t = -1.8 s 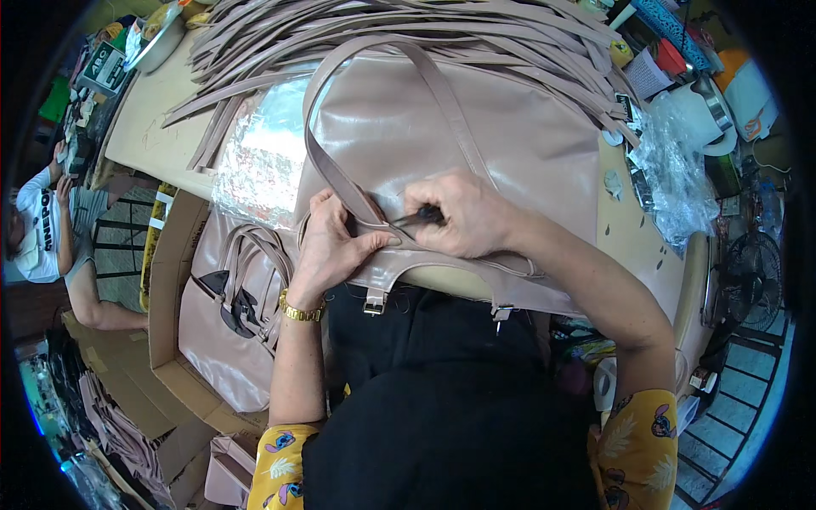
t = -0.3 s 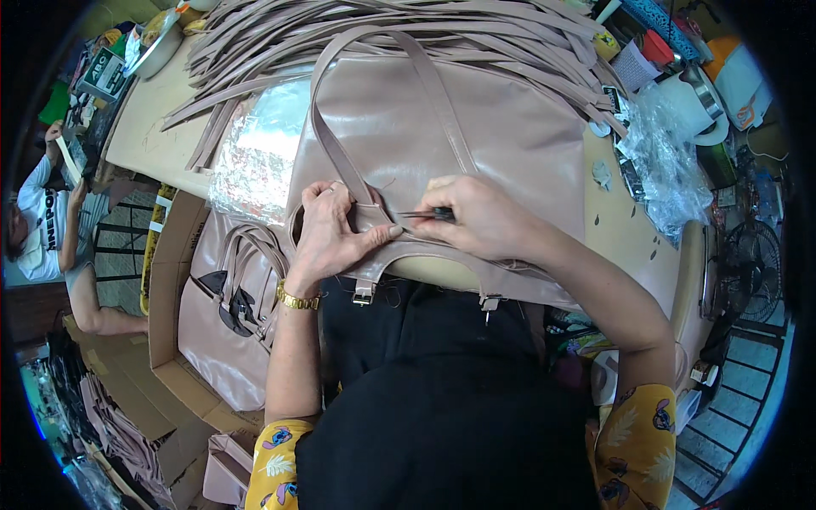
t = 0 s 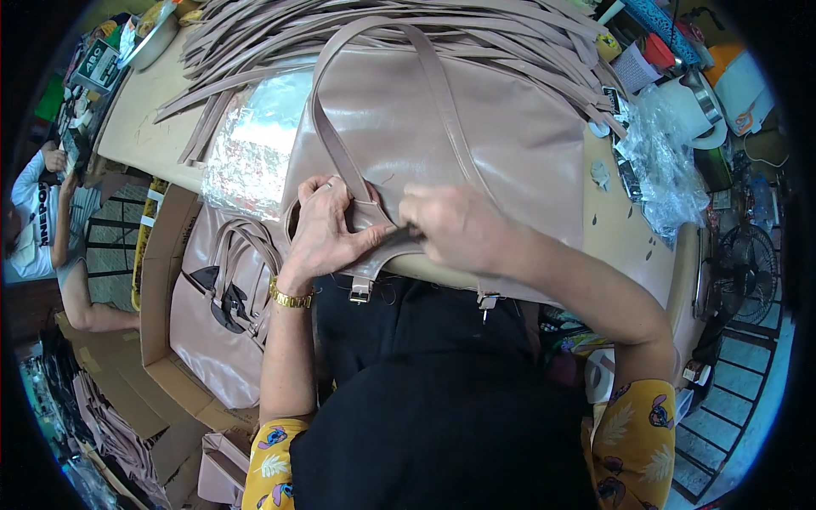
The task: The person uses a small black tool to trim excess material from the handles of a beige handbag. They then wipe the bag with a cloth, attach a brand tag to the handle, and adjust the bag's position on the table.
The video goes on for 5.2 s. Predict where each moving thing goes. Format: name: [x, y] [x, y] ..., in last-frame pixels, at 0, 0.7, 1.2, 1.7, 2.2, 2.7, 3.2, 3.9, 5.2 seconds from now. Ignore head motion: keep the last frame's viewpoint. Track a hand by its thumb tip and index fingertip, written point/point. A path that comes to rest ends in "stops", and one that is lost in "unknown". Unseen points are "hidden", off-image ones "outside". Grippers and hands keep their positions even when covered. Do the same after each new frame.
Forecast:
small black thread snips: [403, 236] [431, 289] [414, 243] [435, 277] [433, 208] [406, 238] [439, 173] [417, 206] [411, 201]
left hand: [392, 234]/[368, 199] [397, 236]/[356, 212] [398, 234]/[354, 214] [395, 233]/[350, 214] [398, 226]/[350, 211] [392, 214]/[360, 204] [394, 218]/[356, 209] [403, 247]/[360, 210] [398, 237]/[365, 213]
right hand: [412, 248]/[406, 237] [432, 298]/[438, 283] [429, 235]/[425, 230] [437, 281]/[430, 272] [422, 227]/[425, 220] [420, 238]/[419, 220] [419, 209]/[443, 201] [426, 232]/[416, 231] [413, 233]/[413, 228]

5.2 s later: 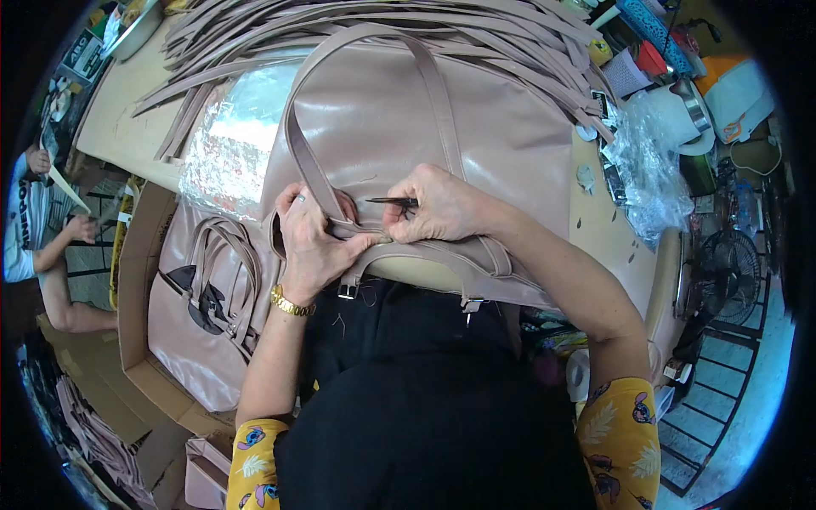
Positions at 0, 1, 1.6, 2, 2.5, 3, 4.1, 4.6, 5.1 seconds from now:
beige leather handbag: [418, 150] [422, 152] [438, 154] [457, 154] [443, 155] [457, 151] [446, 143] stops
small black thread snips: [395, 201] [393, 192] [483, 172] [509, 295] [510, 198] [532, 255] [514, 198] [500, 188] [521, 166]
left hand: [381, 238]/[347, 213] [381, 238]/[344, 209] [362, 184]/[323, 184] [376, 163]/[361, 138] [458, 357]/[469, 350] [471, 199]/[455, 200] [422, 220]/[413, 218] [459, 205]/[460, 198] [479, 201]/[479, 197]
right hand: [397, 235]/[396, 230] [387, 228]/[382, 219] [453, 194]/[457, 177] [516, 295]/[512, 276] [502, 210]/[506, 194] [525, 251]/[534, 230] [503, 209]/[511, 192] [487, 192]/[497, 173] [501, 168]/[502, 155]

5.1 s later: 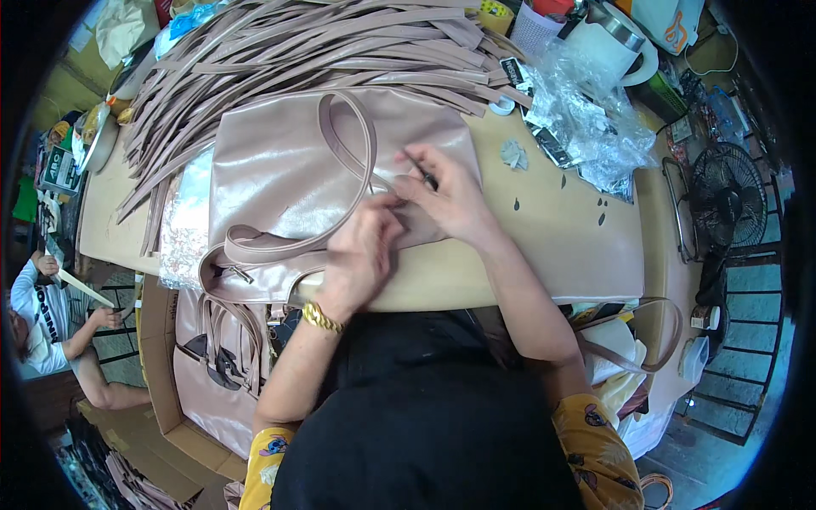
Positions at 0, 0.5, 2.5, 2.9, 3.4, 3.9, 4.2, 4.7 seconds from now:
beige leather handbag: [342, 178] [347, 175] [357, 197] [350, 198] [357, 189] [348, 194] [345, 195] [341, 195]
small black thread snips: [422, 172] [415, 221] [418, 95] [447, 257] [455, 289] [461, 312] hidden hidden
left hand: [389, 221]/[386, 218] [358, 209]/[358, 217] [401, 340]/[397, 321] [404, 303]/[407, 295] [399, 329]/[394, 324] [418, 358]/[413, 346] [376, 306]/[378, 296] [383, 320]/[374, 307]
right hand: [398, 183]/[403, 169] [417, 233]/[418, 206] [388, 161]/[374, 136] [441, 258]/[433, 215] [453, 312]/[444, 286] [426, 318]/[425, 301] [443, 293]/[446, 294] [449, 296]/[454, 297]

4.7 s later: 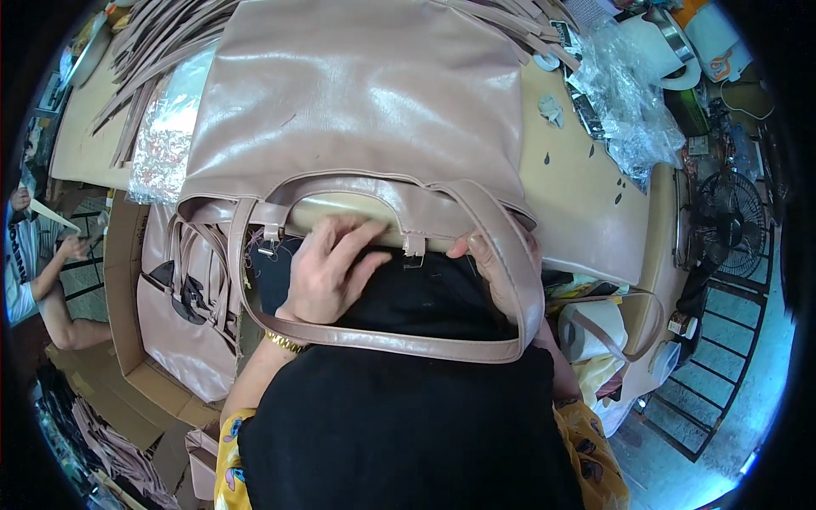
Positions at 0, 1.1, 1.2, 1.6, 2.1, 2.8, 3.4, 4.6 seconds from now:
small black thread snips: hidden [445, 248] [444, 246] [432, 238] [427, 240] [469, 224] [525, 203] [462, 170]
left hand: [387, 256]/[381, 238] [353, 220]/[351, 213] [368, 238]/[367, 213] [388, 237]/[389, 230] [395, 239]/[389, 234] [391, 247]/[410, 221] [398, 235]/[399, 231] [373, 173]/[372, 164]
right hand: [468, 239]/[471, 242] [429, 254]/[441, 229] [427, 254]/[439, 228] [431, 261]/[440, 230] [421, 254]/[435, 231] [463, 308]/[426, 283] [472, 221]/[447, 179] [474, 175]/[465, 167]

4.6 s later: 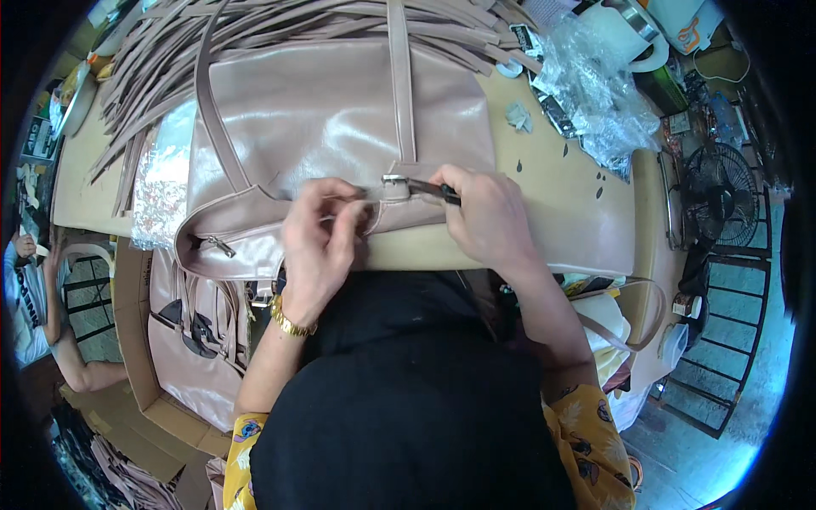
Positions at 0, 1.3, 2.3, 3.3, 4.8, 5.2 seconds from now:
beige leather handbag: [342, 147] [345, 124] [336, 123] [334, 123] [345, 145] [350, 147]
small black thread snips: [435, 191] [447, 176] [445, 156] [439, 172] [458, 201] [456, 226]
left hand: [350, 206]/[348, 199] [393, 152]/[389, 157] [360, 130]/[360, 141] [308, 172]/[321, 175] [376, 236]/[383, 212] [417, 248]/[416, 230]
right hand: [447, 195]/[437, 188] [446, 191]/[455, 163] [438, 165]/[452, 142] [423, 176]/[437, 149] [429, 205]/[438, 210] [427, 233]/[435, 229]

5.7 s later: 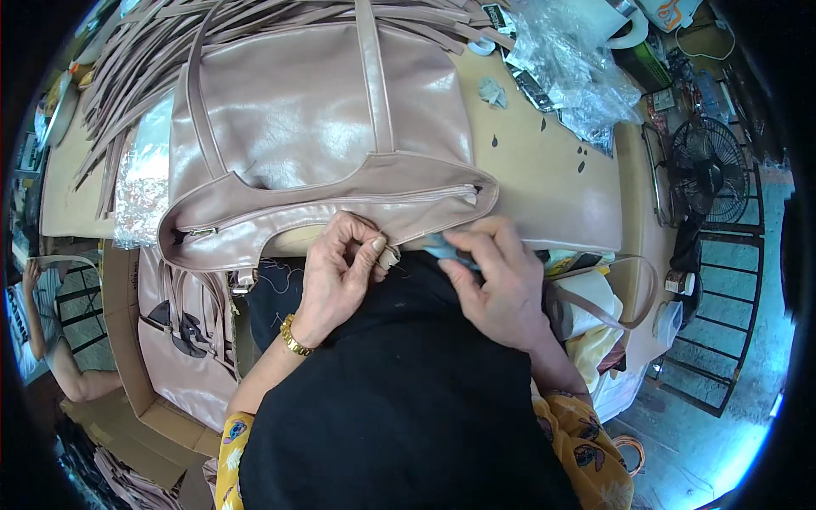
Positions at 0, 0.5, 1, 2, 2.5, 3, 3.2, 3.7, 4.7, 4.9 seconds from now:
beige leather handbag: [321, 134] [324, 134] [318, 133] [313, 144] [317, 144] [312, 152] [314, 160] [312, 172] [304, 157] [305, 156]
small black thread snips: [449, 250] [421, 250] [429, 243] [401, 175] [416, 162] [439, 254] [428, 286] [406, 270] [397, 245] [447, 293]
left hand: [382, 239]/[377, 244] [386, 255]/[381, 255] [374, 283]/[366, 287] [360, 188]/[359, 194] [364, 200]/[356, 171] [364, 261]/[351, 222] [368, 302]/[357, 290] [390, 297]/[380, 299] [388, 277]/[372, 261] [384, 273]/[368, 256]
right hand: [448, 263]/[454, 233] [418, 263]/[431, 247] [434, 243]/[435, 218] [387, 180]/[395, 164] [391, 176]/[391, 164] [403, 243]/[388, 217] [412, 288]/[396, 264] [387, 280]/[392, 260] [389, 260]/[392, 245] [414, 321]/[438, 309]

